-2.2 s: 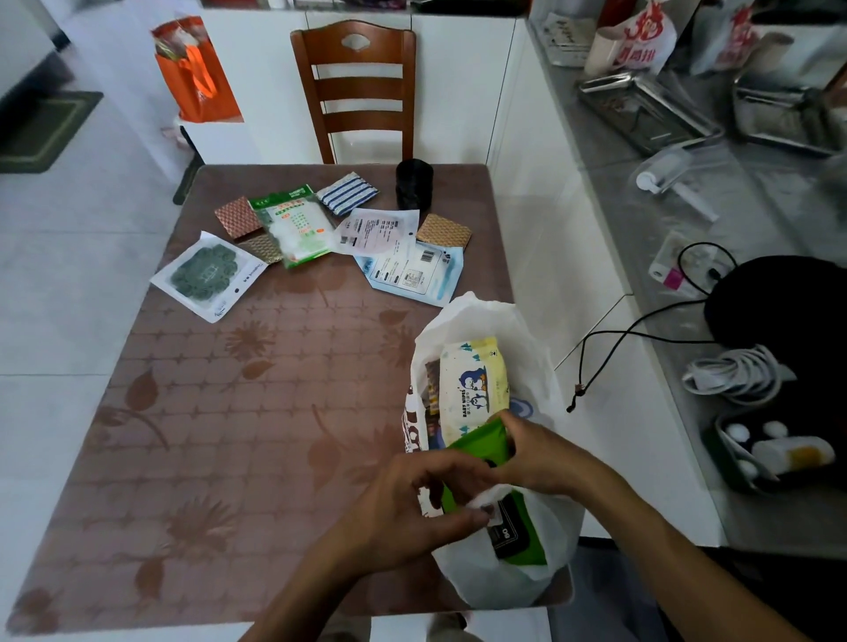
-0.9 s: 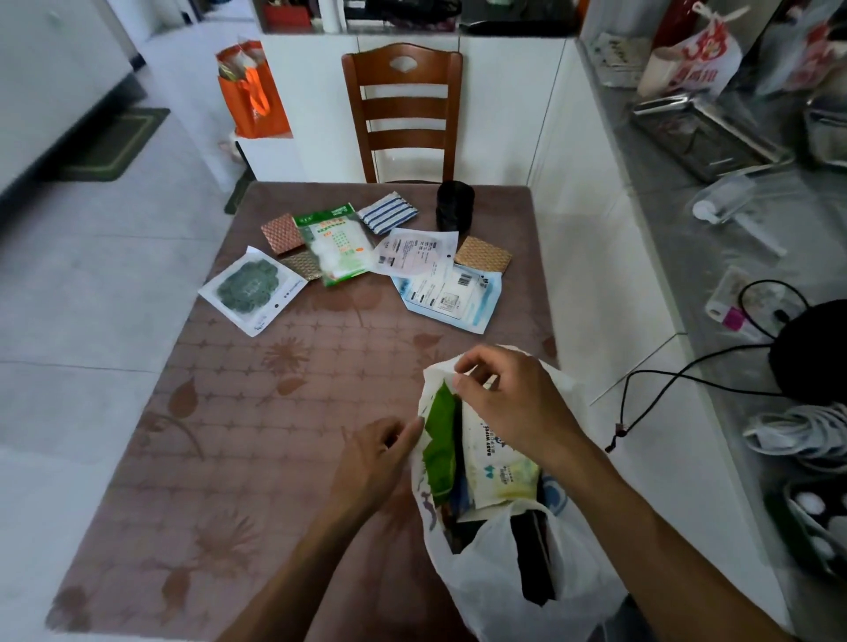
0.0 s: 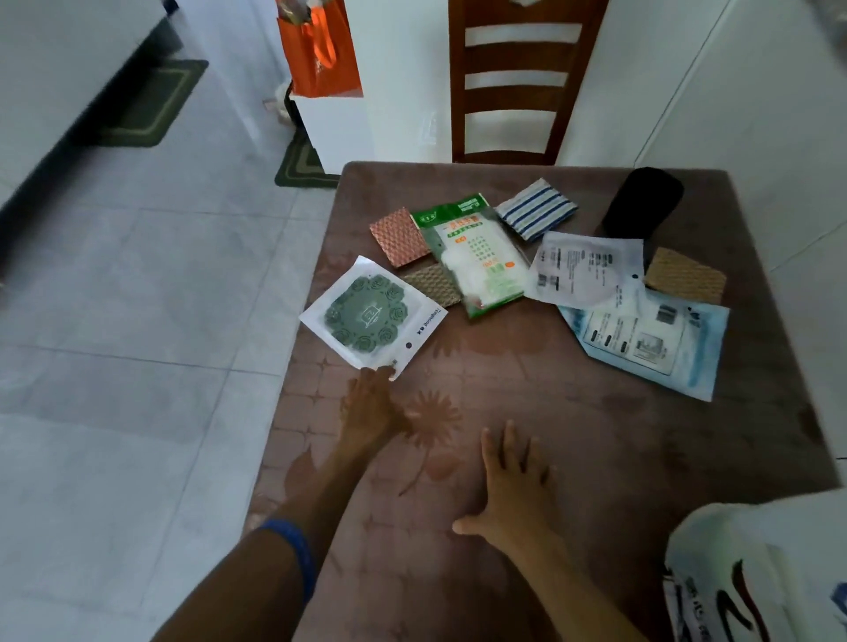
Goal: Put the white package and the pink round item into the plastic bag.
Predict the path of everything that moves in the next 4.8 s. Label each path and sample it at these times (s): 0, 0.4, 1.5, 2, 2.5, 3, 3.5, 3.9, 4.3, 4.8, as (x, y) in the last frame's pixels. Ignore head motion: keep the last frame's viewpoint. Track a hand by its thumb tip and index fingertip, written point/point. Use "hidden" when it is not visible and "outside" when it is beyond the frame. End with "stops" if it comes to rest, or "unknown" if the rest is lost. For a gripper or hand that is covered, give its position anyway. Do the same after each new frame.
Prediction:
white plastic bag: (761, 576) (761, 576) (761, 576) (761, 576) (714, 633) (692, 590) (684, 589) (700, 588) (712, 603) (712, 603)
white packet with green round item: (372, 318) (373, 311) outside outside outside outside outside outside stops
left hand: (400, 410)/(390, 369) (386, 364)/(383, 360) outside/(812, 505) outside (824, 607)/outside outside outside outside outside/(758, 597) (553, 479)/(551, 425)
right hand: (453, 525)/(491, 425) (456, 518)/(493, 421) outside outside outside outside outside unknown

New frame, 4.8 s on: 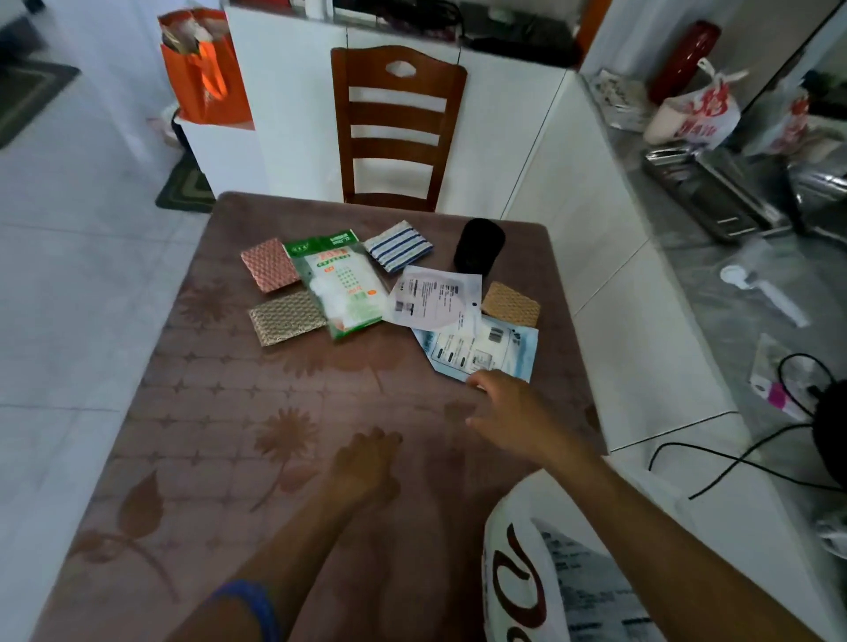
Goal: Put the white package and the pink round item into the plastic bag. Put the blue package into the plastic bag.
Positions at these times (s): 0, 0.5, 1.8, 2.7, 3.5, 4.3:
white plastic bag: (569, 563) (569, 563) (569, 563) (554, 581) (545, 568) (545, 568)
white packet with pink round item: (434, 299) (434, 299) (671, 514) outside outside outside
left hand: (391, 475)/(395, 428) (389, 462)/(382, 395) (613, 567)/(594, 532) outside (447, 479)/(441, 430) (393, 485)/(387, 398)
right hand: (465, 414)/(466, 374) (431, 342)/(448, 306) (722, 575)/(708, 532) outside (510, 450)/(510, 407) (473, 373)/(482, 349)

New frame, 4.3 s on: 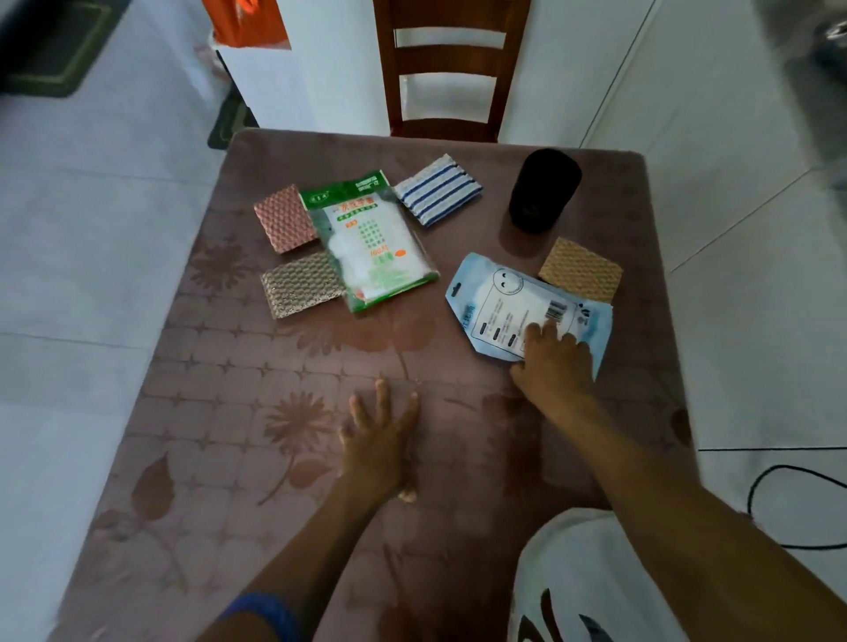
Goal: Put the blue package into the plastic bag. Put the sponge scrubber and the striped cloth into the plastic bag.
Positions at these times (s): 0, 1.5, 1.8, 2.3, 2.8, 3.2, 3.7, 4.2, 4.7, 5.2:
white plastic bag: (589, 582) outside outside outside outside (632, 567) stops
blue glove packet: (528, 318) outside outside outside outside (656, 631) stops
olive sponge scrubber: (303, 283) (303, 283) (303, 283) (303, 283) (303, 283) (303, 283) (303, 283) (309, 280) (303, 308) (388, 364)
left hand: (413, 495)/(411, 390) outside outside outside/(679, 524) outside/(752, 634) (439, 551)/(442, 483) (303, 436)/(289, 381) (303, 290)/(275, 260) (310, 298)/(296, 297) (394, 354)/(381, 343)
right hand: (523, 362)/(537, 331) outside outside outside outside outside/(556, 581) (331, 426)/(345, 385) (369, 413)/(399, 326) (371, 412)/(399, 326) (550, 305)/(574, 275)

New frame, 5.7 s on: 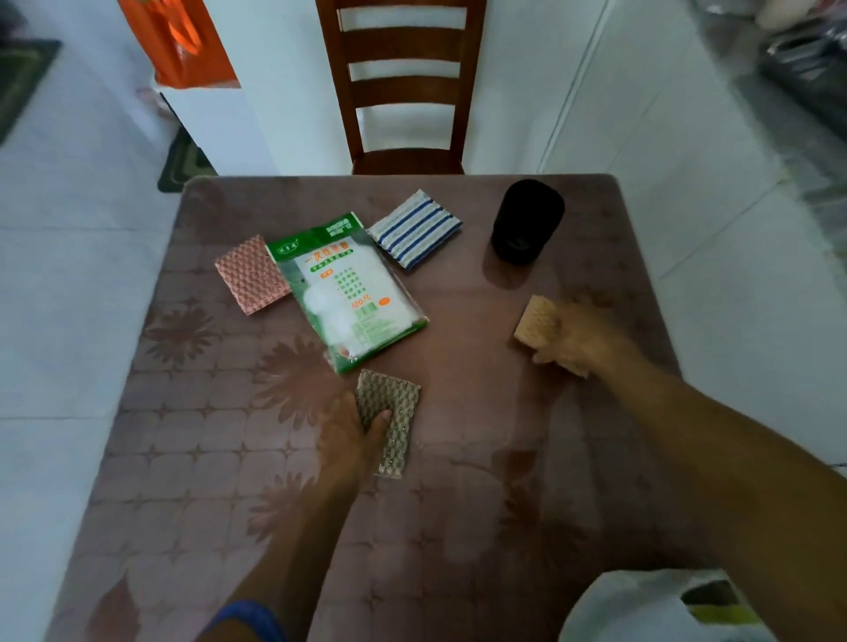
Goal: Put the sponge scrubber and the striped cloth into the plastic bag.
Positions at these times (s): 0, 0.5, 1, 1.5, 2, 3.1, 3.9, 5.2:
olive sponge scrubber: (388, 421) (354, 517) outside outside outside hidden hidden outside
golden sponge scrubber: (552, 334) (451, 500) hidden hidden hidden hidden hidden hidden
blue and white striped cloth: (414, 229) (414, 229) (414, 229) (414, 229) (414, 229) (414, 229) (412, 229) outside
left hand: (387, 412)/(364, 404) (364, 514)/(352, 500) outside outside outside (256, 390)/(236, 329) (253, 302)/(257, 291) outside
right hand: (529, 376)/(548, 319) (441, 469)/(448, 441) outside outside outside (351, 351)/(362, 305) (398, 258)/(411, 232) unknown

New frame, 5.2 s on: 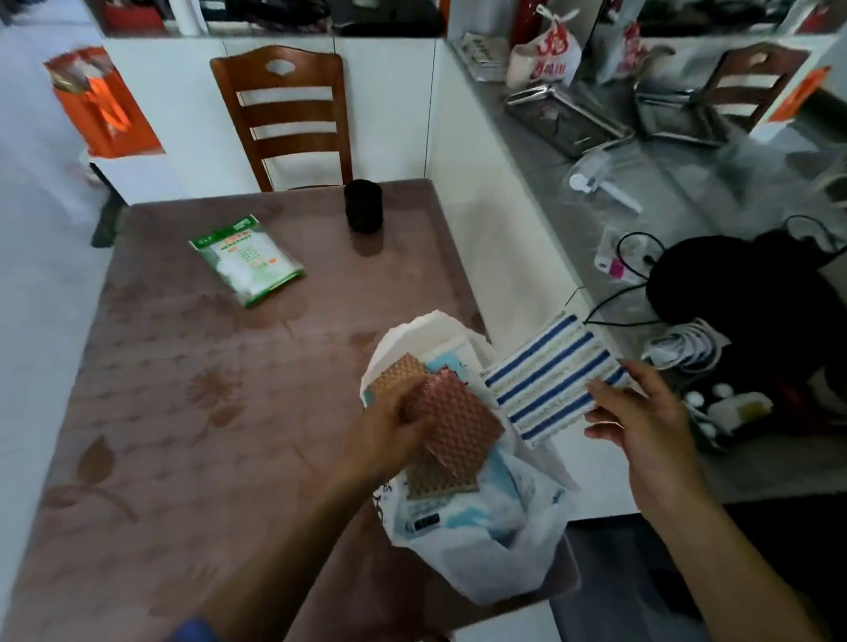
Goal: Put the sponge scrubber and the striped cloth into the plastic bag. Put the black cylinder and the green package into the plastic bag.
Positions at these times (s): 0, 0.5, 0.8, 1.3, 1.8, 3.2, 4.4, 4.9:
white plastic bag: (470, 477) (474, 478) (474, 471) (458, 471) (451, 445) hidden (473, 424) (473, 424)
red sponge scrubber: (454, 421) (416, 478) stops
blue and white striped cloth: (556, 379) (448, 428) (446, 437) (408, 436) stops
black cylindrical roll: (364, 205) (364, 205) (364, 205) (364, 205) (364, 205) (364, 205) (260, 281) (346, 394)
green and white glove packet: (246, 259) (246, 259) (246, 259) (246, 259) (246, 259) (246, 259) hidden (260, 468)
left hand: (432, 417)/(432, 378) (485, 586)/(467, 547) (462, 553)/(467, 534) (440, 348)/(433, 320) (441, 261)/(436, 277) (262, 288)/(254, 258) unknown
right hand: (590, 383)/(601, 364) (467, 391)/(462, 383) (448, 398)/(451, 373) (524, 552)/(522, 544) (474, 495)/(473, 475) (287, 234)/(302, 210) (240, 286)/(275, 258) (336, 421)/(378, 354)

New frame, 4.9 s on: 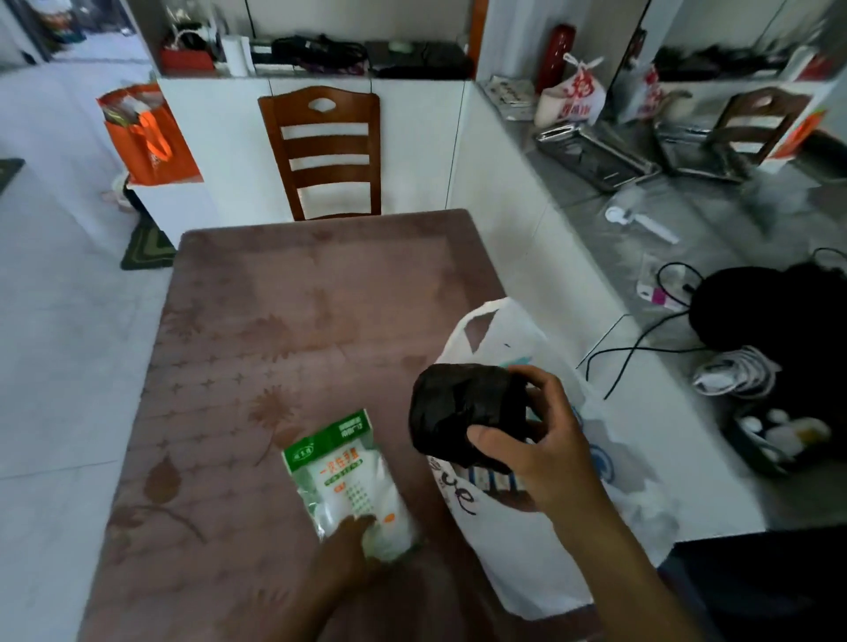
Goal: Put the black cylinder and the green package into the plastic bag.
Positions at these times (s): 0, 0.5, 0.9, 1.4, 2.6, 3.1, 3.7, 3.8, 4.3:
white plastic bag: (543, 483) (546, 478) (540, 463) (538, 480) (554, 491) (536, 475) (446, 387) (402, 372) (354, 343)
black cylindrical roll: (468, 413) (536, 390) (505, 369) (489, 368) stops
green and white glove packet: (349, 487) (419, 521) (419, 521) (361, 495) (595, 455) (355, 332) stops
left hand: (397, 555)/(362, 508) (476, 378)/(448, 332) (490, 295)/(491, 300) (390, 535)/(330, 539) (476, 335)/(472, 307) (490, 309)/(474, 321) (314, 265)/(315, 277) (283, 268)/(284, 271) (234, 250)/(242, 255)
right hand: (470, 439)/(503, 376) (530, 385)/(550, 347) (518, 377)/(521, 348) (512, 433)/(501, 416) (601, 482)/(571, 456) (601, 544)/(573, 497) (552, 266)/(538, 287) (512, 263)/(498, 267) (451, 246)/(431, 228)

